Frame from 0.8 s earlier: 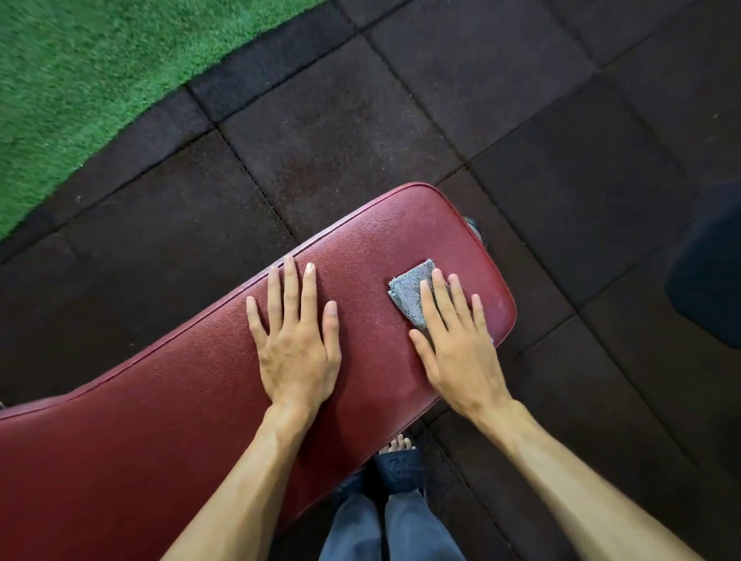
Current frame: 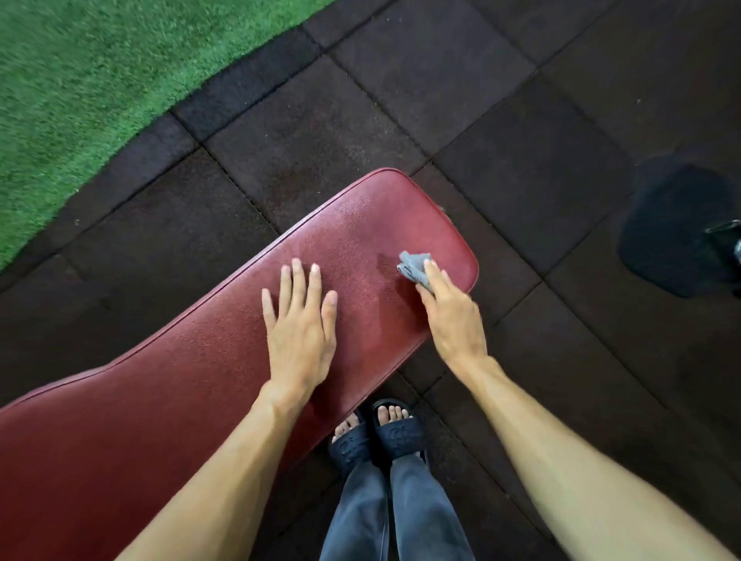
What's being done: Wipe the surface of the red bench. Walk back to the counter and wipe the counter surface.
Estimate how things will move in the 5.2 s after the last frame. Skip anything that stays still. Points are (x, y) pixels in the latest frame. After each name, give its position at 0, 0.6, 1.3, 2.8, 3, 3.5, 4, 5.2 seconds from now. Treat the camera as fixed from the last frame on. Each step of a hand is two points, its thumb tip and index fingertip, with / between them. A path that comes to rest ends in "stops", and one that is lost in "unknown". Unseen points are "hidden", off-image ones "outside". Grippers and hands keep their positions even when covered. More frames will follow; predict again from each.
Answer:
folded gray cloth: (416, 268) outside outside outside outside outside outside outside
left hand: (330, 301)/(315, 273) outside/(688, 363) outside outside outside outside outside outside
right hand: (423, 293)/(430, 266) outside outside outside outside outside outside outside

